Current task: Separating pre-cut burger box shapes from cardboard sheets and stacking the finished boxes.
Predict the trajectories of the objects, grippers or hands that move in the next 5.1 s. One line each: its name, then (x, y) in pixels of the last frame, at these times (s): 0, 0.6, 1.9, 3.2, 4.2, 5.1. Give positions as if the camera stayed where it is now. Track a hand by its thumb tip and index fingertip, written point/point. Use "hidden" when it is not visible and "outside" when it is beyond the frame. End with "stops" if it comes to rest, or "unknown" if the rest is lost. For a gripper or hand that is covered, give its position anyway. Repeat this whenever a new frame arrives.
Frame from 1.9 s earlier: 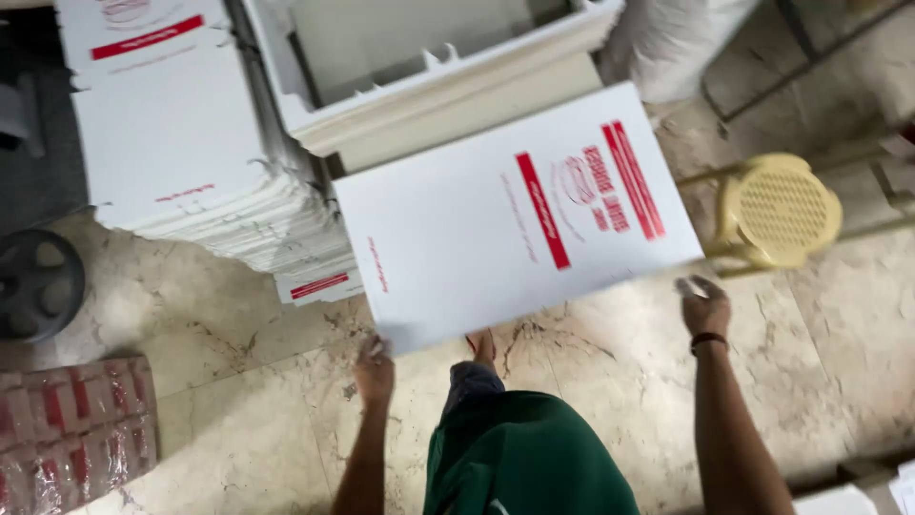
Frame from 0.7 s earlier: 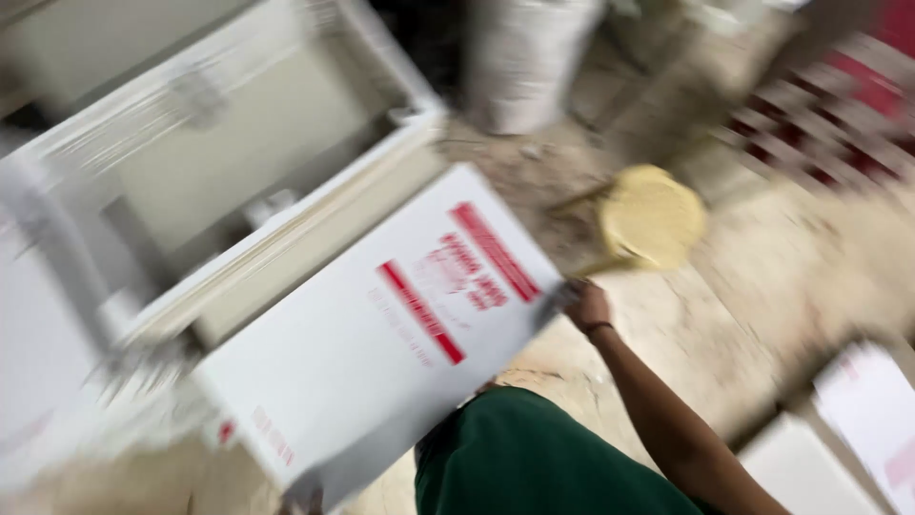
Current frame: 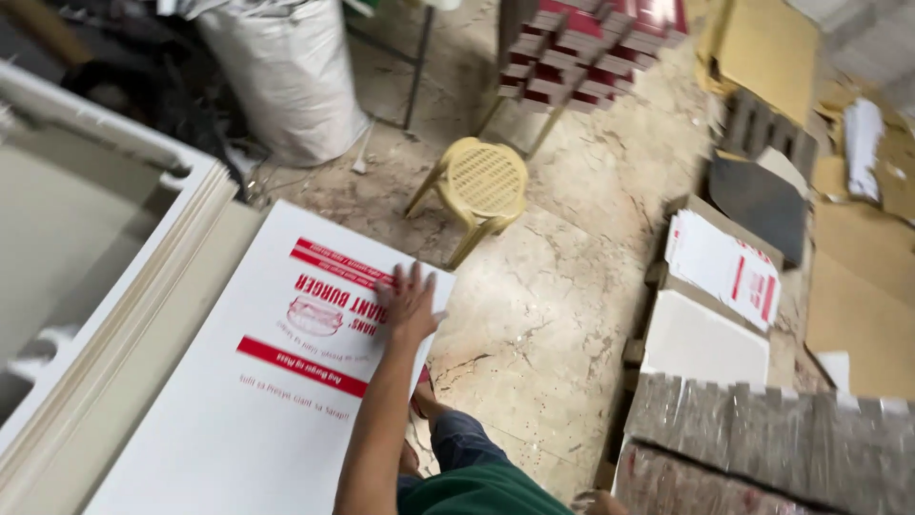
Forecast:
white printed burger box cardboard sheets: (272, 393) (272, 393) (306, 393) (340, 427) (326, 430) (328, 432)
left hand: (448, 313)/(433, 273) (453, 288)/(456, 278) (485, 376)/(475, 359) outside (433, 306)/(363, 313) (320, 301)/(281, 280)
right hand: (572, 512)/(569, 497) (582, 466)/(570, 456) (425, 280)/(418, 287) (466, 325)/(470, 323) (471, 325)/(495, 330) (405, 267)/(423, 279)

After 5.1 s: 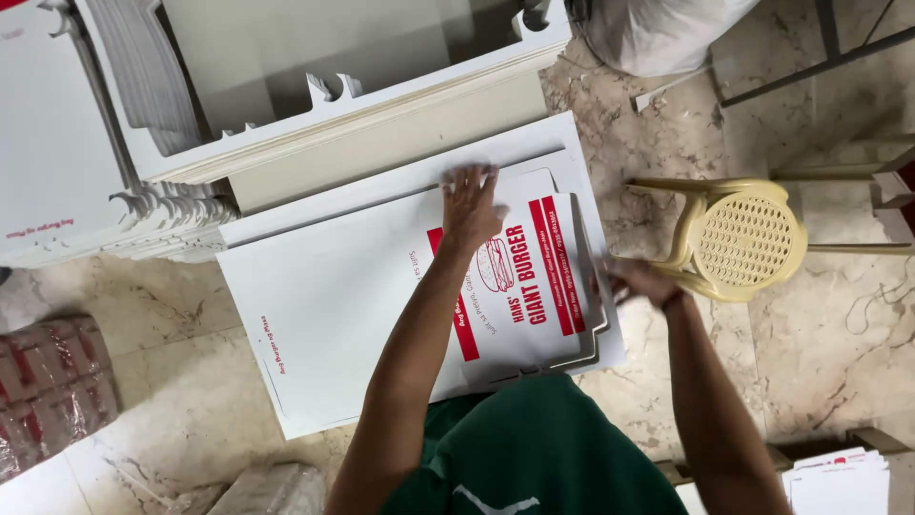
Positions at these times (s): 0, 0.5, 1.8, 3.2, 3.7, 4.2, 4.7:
white printed burger box cardboard sheets: (417, 298) (412, 292) (426, 290) (439, 274) stops
left hand: (505, 211)/(497, 167) (521, 280)/(528, 221) (419, 376)/(456, 356) (426, 352)/(473, 335) (447, 352)/(479, 319) (450, 349)/(490, 313) (427, 364)/(467, 328)
right hand: (594, 260)/(595, 281) (564, 194)/(579, 202) (448, 377)/(451, 390) (468, 364)/(478, 362) (467, 359)/(477, 357) (466, 357)/(456, 382) (456, 360)/(453, 388)

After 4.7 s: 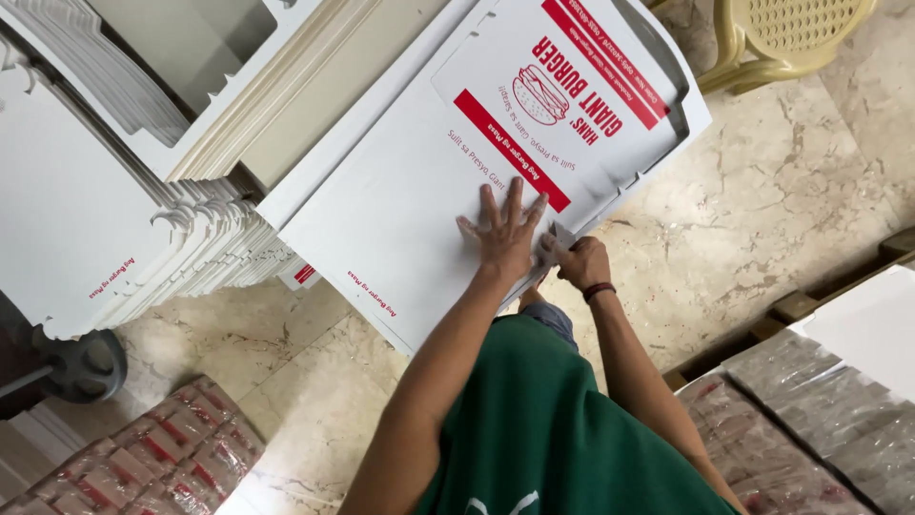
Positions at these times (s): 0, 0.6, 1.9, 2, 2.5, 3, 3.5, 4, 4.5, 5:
white printed burger box cardboard sheets: (489, 164) (487, 168) (499, 197) (501, 200) (477, 206) (473, 206) (464, 187) (478, 172) (494, 183) (498, 180)
left hand: (519, 254)/(544, 199) (513, 248)/(537, 195) (418, 347)/(446, 288) (418, 344)/(445, 286) (407, 329)/(443, 284) (402, 326)/(432, 272) (405, 328)/(433, 269) (421, 322)/(434, 271) (439, 139)/(414, 93) (590, 293)/(590, 225)
right hand: (546, 238)/(556, 268) (539, 240)/(548, 268) (450, 351)/(456, 335) (450, 354)/(456, 341) (429, 355)/(438, 369) (392, 368)/(396, 350) (393, 364)/(387, 379) (418, 373)/(412, 371) (519, 292)/(542, 284) (592, 240)/(597, 246)

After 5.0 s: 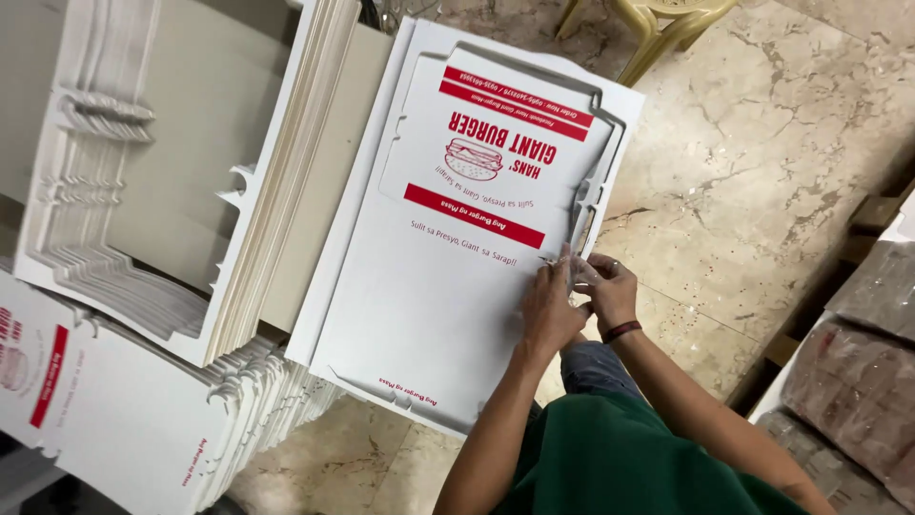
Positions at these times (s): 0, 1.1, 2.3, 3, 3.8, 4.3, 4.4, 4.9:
white printed burger box cardboard sheets: (465, 243) (475, 246) (511, 259) (423, 316) (461, 267) (450, 251) (447, 251) (437, 240)
left hand: (596, 309)/(565, 246) (600, 305)/(556, 250) (422, 225)/(426, 208) (416, 412)/(418, 400) (466, 374)/(459, 368) (567, 260)/(556, 248) (590, 219)/(574, 193) (613, 193)/(592, 140)
right hand: (575, 258)/(587, 260) (649, 196)/(625, 193) (574, 308)/(588, 283) (452, 230)/(428, 198) (627, 155)/(645, 148) (615, 176)/(602, 169) (604, 170)/(606, 170) (633, 172)/(644, 168)

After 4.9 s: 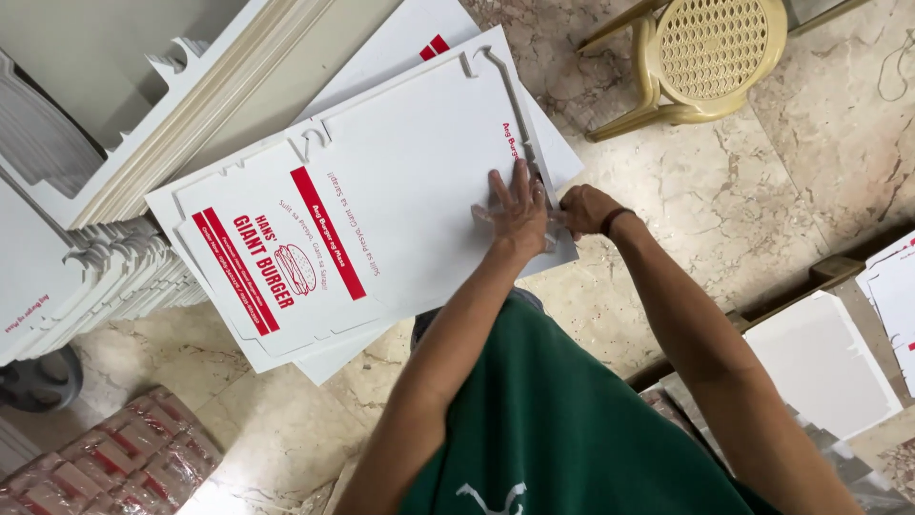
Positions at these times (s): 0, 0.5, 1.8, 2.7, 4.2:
white printed burger box cardboard sheets: (365, 207) (364, 207) (371, 207) (366, 218) (400, 225)
left hand: (533, 243)/(539, 188) (533, 245)/(537, 186) (504, 255)/(525, 191) (515, 246)/(512, 186) (385, 309)/(388, 245)
right hand: (562, 227)/(573, 227) (560, 234)/(545, 242) (536, 251)/(547, 280) (537, 259)/(533, 282) (425, 306)/(432, 337)

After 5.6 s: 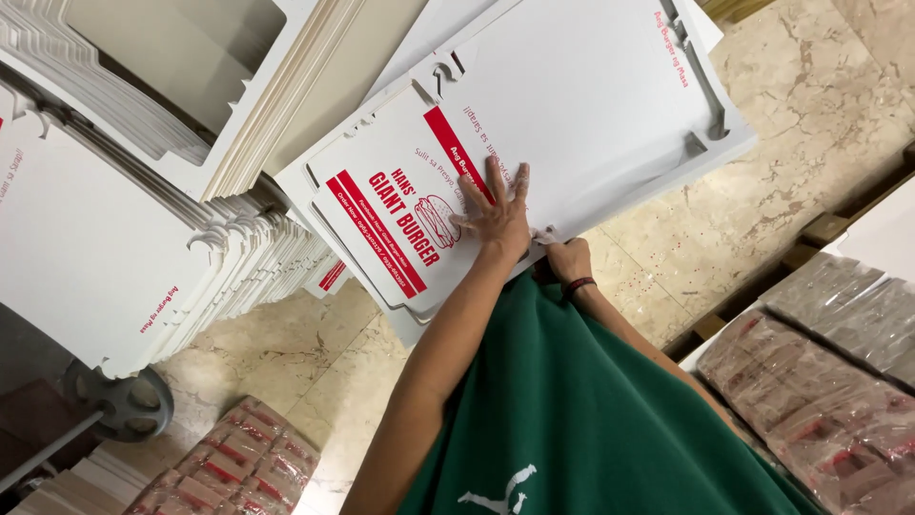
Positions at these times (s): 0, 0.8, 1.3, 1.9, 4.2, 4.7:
white printed burger box cardboard sheets: (512, 143) (528, 144) (513, 147) (498, 161) (511, 158) (511, 158)
white cardboard trim frame: hidden hidden hidden hidden (522, 119) (475, 119)
left hand: (508, 228)/(523, 168) (490, 227)/(474, 184) (311, 189)/(293, 160) (308, 167)/(301, 155) (199, 351)/(189, 341) (141, 331)/(126, 322)
right hand: (524, 241)/(535, 258) (550, 247)/(556, 268) (711, 140)/(758, 125) (693, 136)/(705, 116) outside unknown

